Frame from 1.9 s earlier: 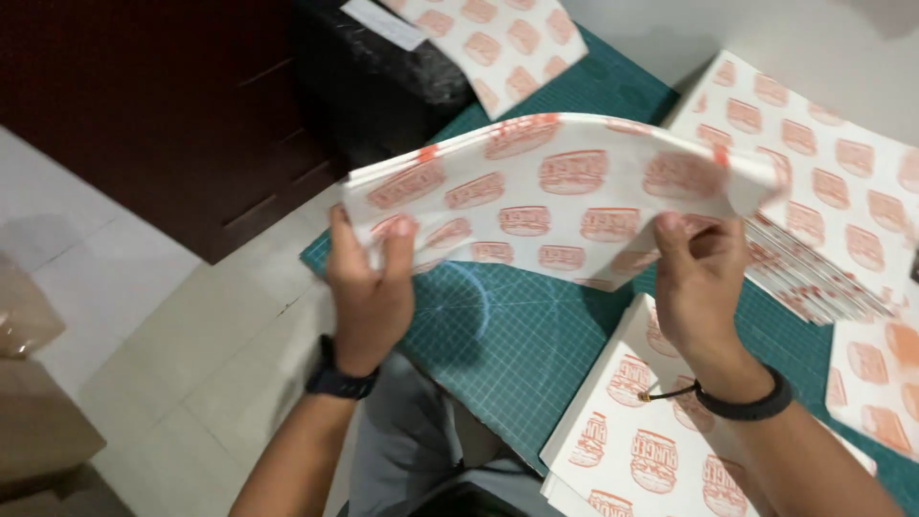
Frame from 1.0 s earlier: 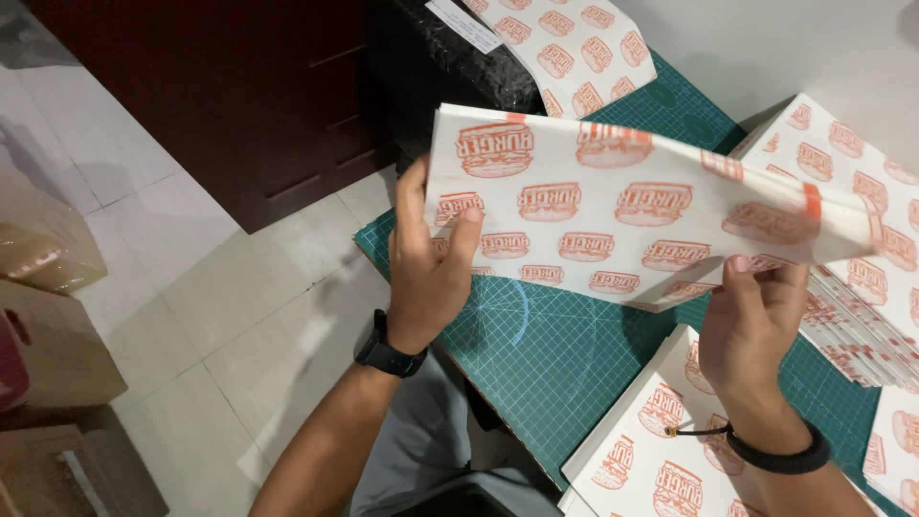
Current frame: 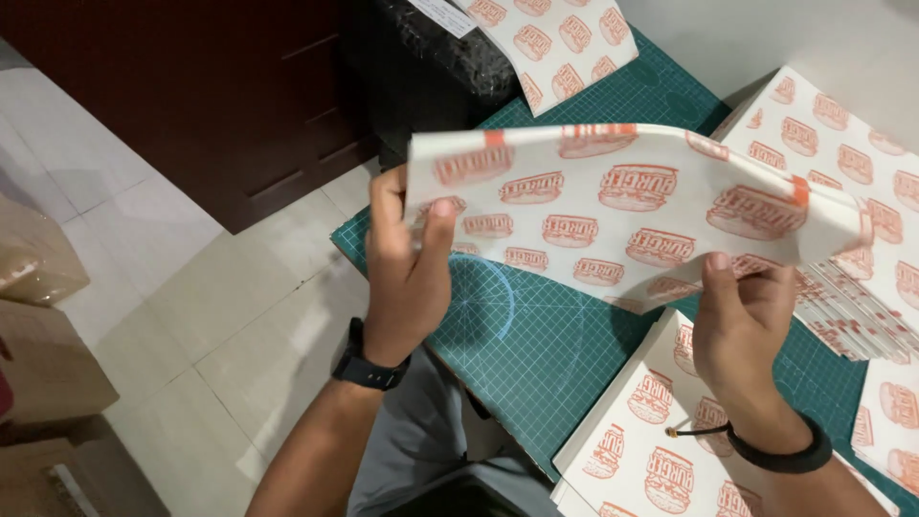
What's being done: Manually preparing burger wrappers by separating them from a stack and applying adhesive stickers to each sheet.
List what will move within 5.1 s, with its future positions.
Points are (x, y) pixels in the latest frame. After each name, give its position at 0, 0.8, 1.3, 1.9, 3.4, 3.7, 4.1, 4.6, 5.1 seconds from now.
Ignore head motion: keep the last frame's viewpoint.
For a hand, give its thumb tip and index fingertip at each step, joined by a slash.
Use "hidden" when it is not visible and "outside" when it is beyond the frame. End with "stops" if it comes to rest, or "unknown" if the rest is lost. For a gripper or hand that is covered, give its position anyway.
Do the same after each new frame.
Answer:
bundle of burger-print wrappers: (610, 208) (615, 231) (618, 219) (516, 199) outside outside outside outside outside
left hand: (443, 206)/(436, 175) (451, 214)/(440, 183) (454, 203)/(447, 191) (602, 231)/(613, 220) unknown
right hand: (721, 261)/(747, 228) (726, 273)/(755, 238) (723, 266)/(758, 221) (675, 258)/(699, 239) outside outside outside outside outside

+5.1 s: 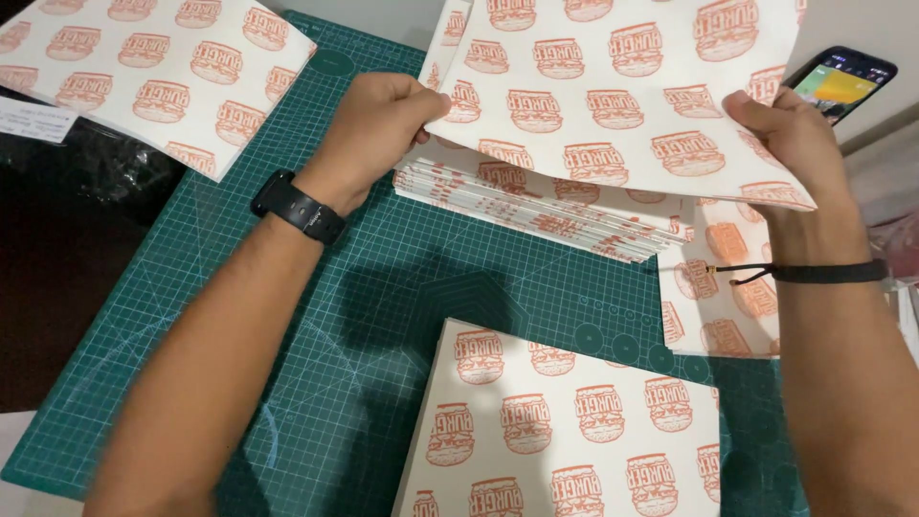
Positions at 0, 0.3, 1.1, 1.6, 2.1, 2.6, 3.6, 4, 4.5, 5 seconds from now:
bundle of burger-print wrappers: (617, 83) (605, 89) (599, 97) (598, 101) (590, 103) (583, 103) (572, 115) (570, 122) (566, 115) (570, 109)
left hand: (445, 103)/(404, 130) (439, 115)/(410, 142) (406, 115)/(413, 87) (457, 191)/(434, 108) (453, 177)/(442, 120) (459, 173)/(446, 124) (466, 166)/(462, 163) (469, 165)/(461, 164) (466, 167)/(459, 162) (462, 163)/(460, 162)
right hand: (729, 100)/(738, 90) (716, 103)/(727, 96) (701, 113)/(713, 106) (702, 112)/(712, 101) (691, 115)/(712, 117) (687, 115)/(710, 117) (775, 84)/(762, 108) (636, 239)/(655, 216) (635, 224)/(648, 215) (659, 74)/(665, 69)

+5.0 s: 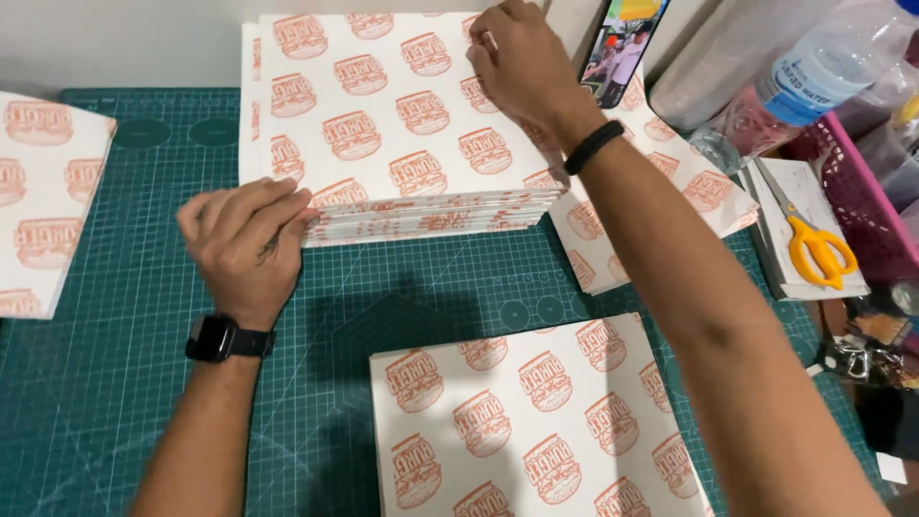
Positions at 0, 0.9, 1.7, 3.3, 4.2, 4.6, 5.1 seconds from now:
left hand: (314, 200)/(308, 201) (317, 204)/(291, 186) (319, 200)/(299, 198) stops

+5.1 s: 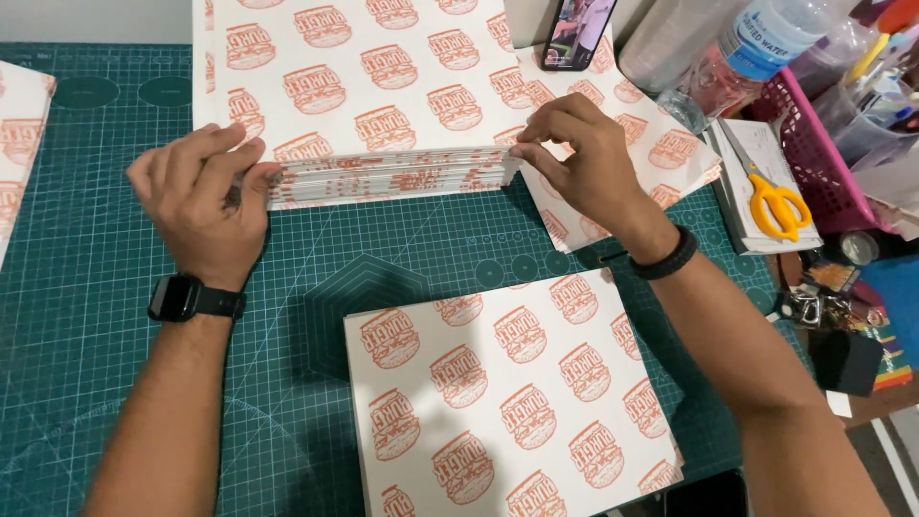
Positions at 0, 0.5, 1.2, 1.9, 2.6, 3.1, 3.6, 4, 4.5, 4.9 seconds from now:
thin stack of burger-print wrappers: (503, 402) (503, 402) (503, 402) (503, 402) (503, 416) (500, 417) (497, 418) (487, 417) stops
left hand: (280, 154)/(259, 151) (285, 158)/(235, 130) (310, 185)/(192, 133) (599, 292)/(589, 295) (559, 282)/(567, 299) (556, 292)/(579, 299) (553, 287)/(575, 303) (559, 294)/(574, 305) (565, 293)/(574, 310) (567, 286)/(569, 309)
right hand: (512, 151)/(526, 139) (598, 227)/(603, 215) (639, 261)/(646, 259) (620, 295)/(636, 271) (623, 281)/(636, 250) (611, 290)/(629, 251) (615, 298)/(628, 260) (612, 289)/(629, 254) (615, 287)/(628, 260) (634, 305)/(642, 270)

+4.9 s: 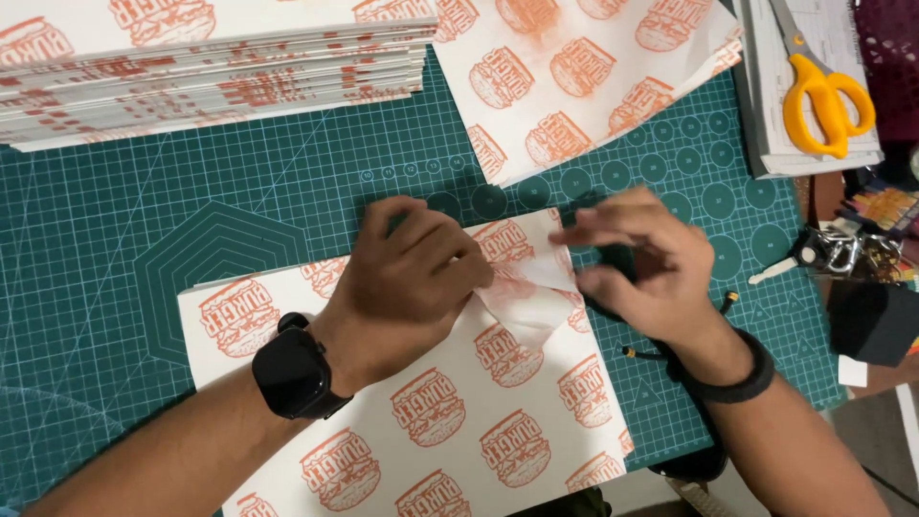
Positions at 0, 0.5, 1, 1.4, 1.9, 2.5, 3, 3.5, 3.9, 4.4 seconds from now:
thin stack of burger-print wrappers: (412, 385) (411, 384) (414, 386) (420, 383) (427, 380) (435, 384) (430, 386) stops
left hand: (472, 247)/(472, 280) (482, 248)/(474, 274) (468, 259)/(478, 278) (451, 280)/(489, 286) (460, 264)/(489, 277) (463, 266)/(494, 263) (472, 267)/(497, 279) (472, 266)/(490, 282) (470, 259)/(494, 286) (466, 259)/(492, 273)
right hand: (571, 268)/(586, 220) (562, 279)/(603, 230) (564, 269)/(586, 238) (557, 259)/(564, 221) (582, 263)/(597, 221) (556, 236)/(579, 188) (576, 293)/(579, 235) (562, 294)/(590, 259) (558, 245)/(570, 199) (563, 237)/(573, 196)

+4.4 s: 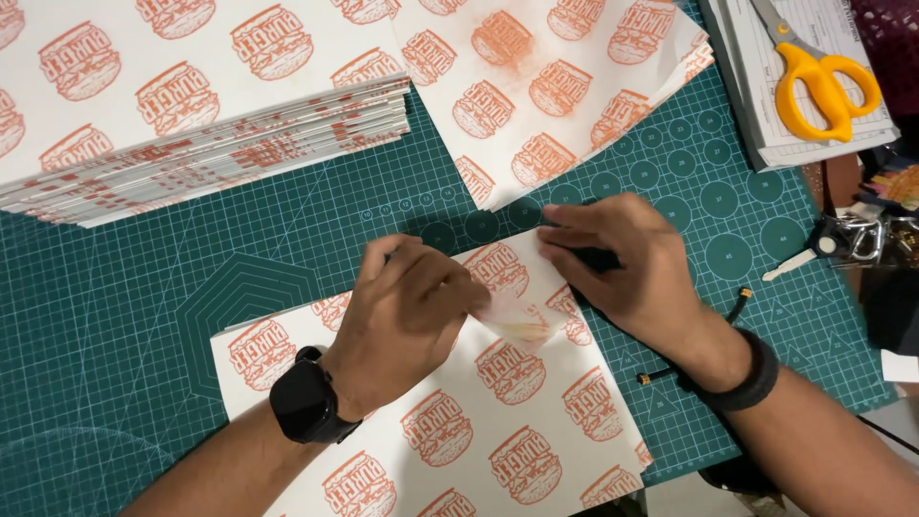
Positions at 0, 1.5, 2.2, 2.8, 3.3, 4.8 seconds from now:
right hand: (548, 254)/(550, 214) (538, 264)/(548, 210) (545, 256)/(547, 229) (541, 280)/(539, 264) (545, 280)/(547, 258) (552, 279)/(553, 245)

